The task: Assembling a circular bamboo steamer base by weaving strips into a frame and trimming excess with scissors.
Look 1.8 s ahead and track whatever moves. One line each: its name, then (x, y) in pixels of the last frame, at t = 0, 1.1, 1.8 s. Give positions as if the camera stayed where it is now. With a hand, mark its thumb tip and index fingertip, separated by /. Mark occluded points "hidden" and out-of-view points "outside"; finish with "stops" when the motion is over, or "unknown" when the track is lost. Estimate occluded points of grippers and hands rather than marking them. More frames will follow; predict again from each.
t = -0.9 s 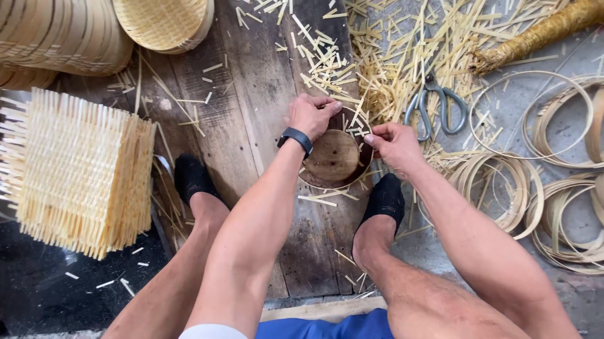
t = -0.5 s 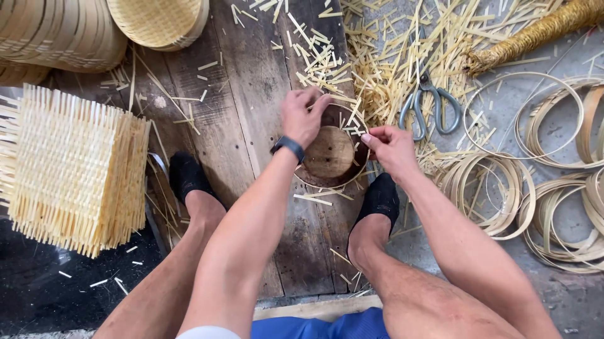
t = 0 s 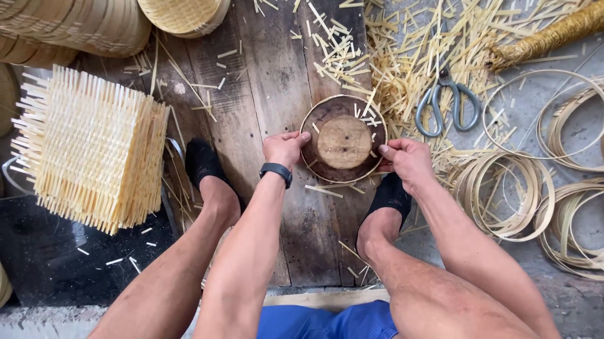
round wooden mold with knob: (343, 140) (347, 137) (412, 139)
round woven bamboo tray: (343, 139) (333, 127) (308, 141)
left hand: (308, 135)/(301, 134) (307, 139)/(314, 122) (347, 164)/(333, 133)
right hand: (380, 147)/(379, 147) (331, 159)/(363, 118) (430, 147)/(420, 125)

